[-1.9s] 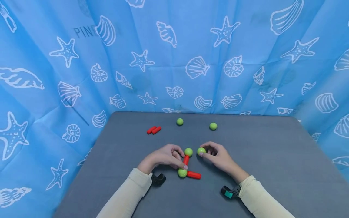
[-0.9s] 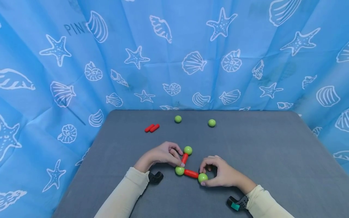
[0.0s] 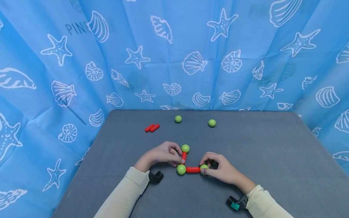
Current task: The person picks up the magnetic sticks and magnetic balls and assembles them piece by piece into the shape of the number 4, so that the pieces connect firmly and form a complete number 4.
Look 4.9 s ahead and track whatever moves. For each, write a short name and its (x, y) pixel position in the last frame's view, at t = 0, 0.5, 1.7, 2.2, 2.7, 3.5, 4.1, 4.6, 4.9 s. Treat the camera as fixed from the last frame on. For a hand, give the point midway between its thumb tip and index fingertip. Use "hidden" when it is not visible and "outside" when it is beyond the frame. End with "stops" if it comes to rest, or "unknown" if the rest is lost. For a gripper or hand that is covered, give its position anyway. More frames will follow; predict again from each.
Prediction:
red and green magnetic stick-and-ball assembly: (185, 168) (185, 168) (185, 161) stops
green magnetic ball: (204, 169) (204, 167) (201, 160) stops
left hand: (186, 158) (186, 157) (182, 150) (179, 146) (154, 127) (151, 130) stops
right hand: (204, 167) (204, 165) (205, 160) stops

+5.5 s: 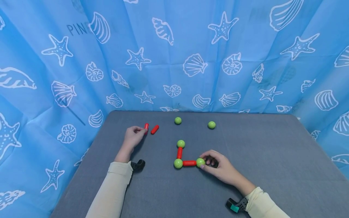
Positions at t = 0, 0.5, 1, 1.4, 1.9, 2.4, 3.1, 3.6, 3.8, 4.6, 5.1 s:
red and green magnetic stick-and-ball assembly: (183, 162) (183, 162) (183, 162) (183, 162) (183, 162) (183, 162) (183, 162) (190, 163) stops
red magnetic stick: (146, 127) (151, 126) (173, 132) (189, 142) (196, 152) stops
left hand: (149, 130) (153, 126) (177, 133) (191, 144) (200, 154) (200, 157) (198, 155) (182, 162) (184, 159) (188, 162) (186, 162)

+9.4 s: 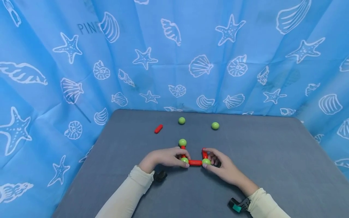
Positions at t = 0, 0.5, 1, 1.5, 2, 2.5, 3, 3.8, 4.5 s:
red and green magnetic stick-and-ball assembly: (190, 162) (190, 162) (190, 162) (191, 162) (191, 162) (191, 162) (191, 162) (197, 162) (198, 164)
green magnetic ball: (215, 126) (215, 126) (215, 126) (215, 126) (213, 125) (216, 134) (215, 140) (213, 141) (210, 142)
left hand: (192, 165) (192, 165) (192, 165) (193, 165) (192, 165) (195, 157) (206, 162) (212, 163) (213, 165)
right hand: (206, 157) (207, 154) (215, 145) (222, 122) (216, 125) (220, 132) (219, 138) (217, 140) (214, 141)

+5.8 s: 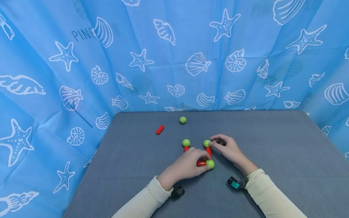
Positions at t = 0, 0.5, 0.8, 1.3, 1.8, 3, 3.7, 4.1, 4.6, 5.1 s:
left hand: (214, 165) (210, 160) (201, 149) (178, 132) (164, 128) (163, 132) (163, 134) (163, 135) (165, 136) (164, 137)

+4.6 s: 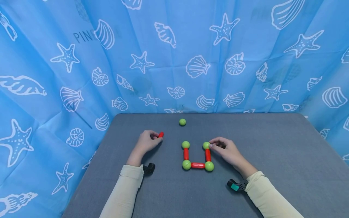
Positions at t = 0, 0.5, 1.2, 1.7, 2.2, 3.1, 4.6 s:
red magnetic stick: (161, 136) (162, 137) (163, 136) (165, 136) (165, 137) (172, 136) (203, 156)
left hand: (164, 138) (164, 139) (165, 139) (166, 139) (168, 139) (174, 139) (205, 159)

